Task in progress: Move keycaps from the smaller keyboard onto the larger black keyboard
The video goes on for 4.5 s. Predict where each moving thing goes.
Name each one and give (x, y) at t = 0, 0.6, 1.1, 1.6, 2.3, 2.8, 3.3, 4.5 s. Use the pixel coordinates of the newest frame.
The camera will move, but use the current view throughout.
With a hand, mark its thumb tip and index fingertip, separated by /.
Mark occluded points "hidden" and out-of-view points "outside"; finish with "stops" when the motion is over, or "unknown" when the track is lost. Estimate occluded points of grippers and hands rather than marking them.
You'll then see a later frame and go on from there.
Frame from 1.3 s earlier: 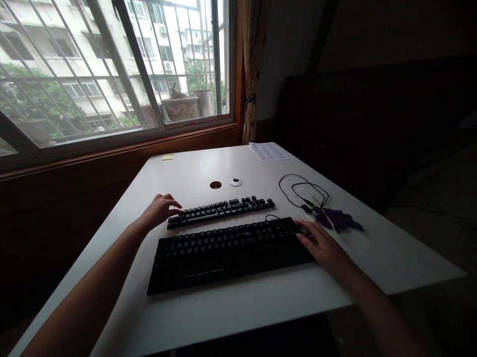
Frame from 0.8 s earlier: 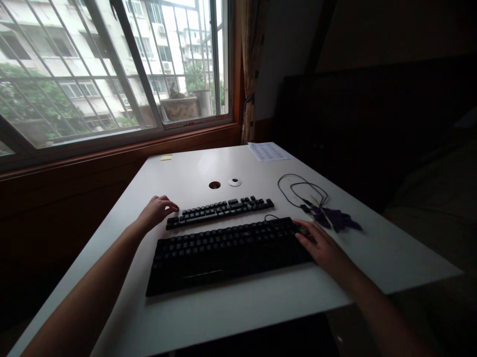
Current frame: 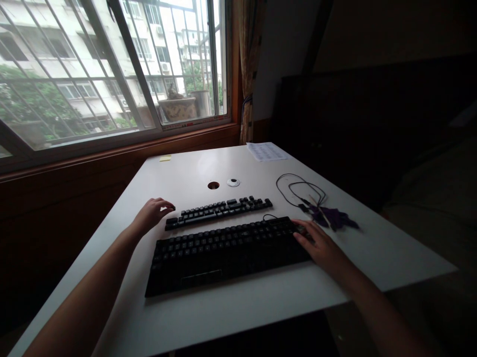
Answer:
small black keycap: (172, 209) (158, 258) (165, 263) (165, 264) hidden hidden hidden hidden
left hand: (175, 208)/(173, 210) (158, 263)/(161, 256) (164, 267)/(166, 264) (161, 270)/(166, 257) (164, 260)/(163, 242) (165, 259)/(165, 241) (166, 260)/(167, 242) (162, 264)/(163, 244)

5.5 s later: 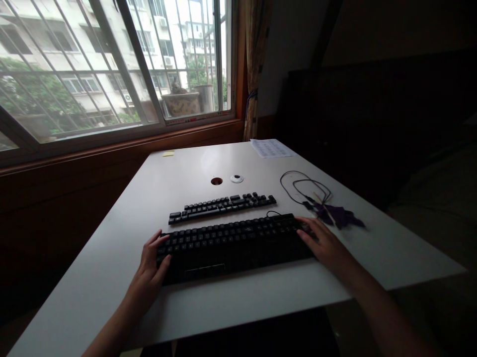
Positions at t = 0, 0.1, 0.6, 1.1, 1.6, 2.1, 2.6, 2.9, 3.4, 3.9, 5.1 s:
right hand: (300, 231)/(295, 219) (300, 231)/(295, 220) (307, 230)/(298, 225) (309, 231)/(301, 230) (303, 231)/(295, 221) (304, 235)/(292, 228) (301, 238)/(289, 230) (296, 235)/(286, 223) (291, 238)/(280, 229) (287, 241)/(275, 233) (282, 240)/(271, 232)

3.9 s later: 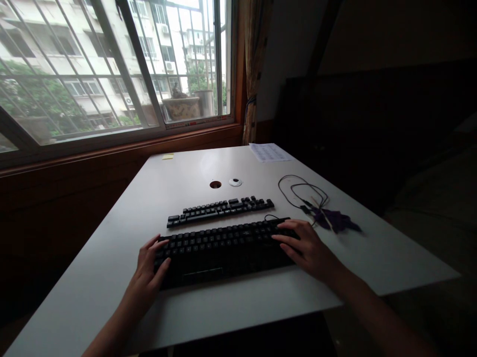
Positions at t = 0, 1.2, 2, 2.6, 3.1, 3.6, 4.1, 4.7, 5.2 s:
small black keycap: (186, 210) (186, 210) (186, 210) (183, 210) (181, 208) (181, 208) (181, 208) (180, 209) (171, 227)
left hand: (166, 260)/(166, 243) (166, 257)/(168, 243) (167, 230)/(172, 224) (181, 216)/(185, 212) (167, 208)/(173, 207) (160, 210)/(164, 211) (171, 207)/(176, 206) (181, 208)/(180, 209) (171, 231)/(171, 226)

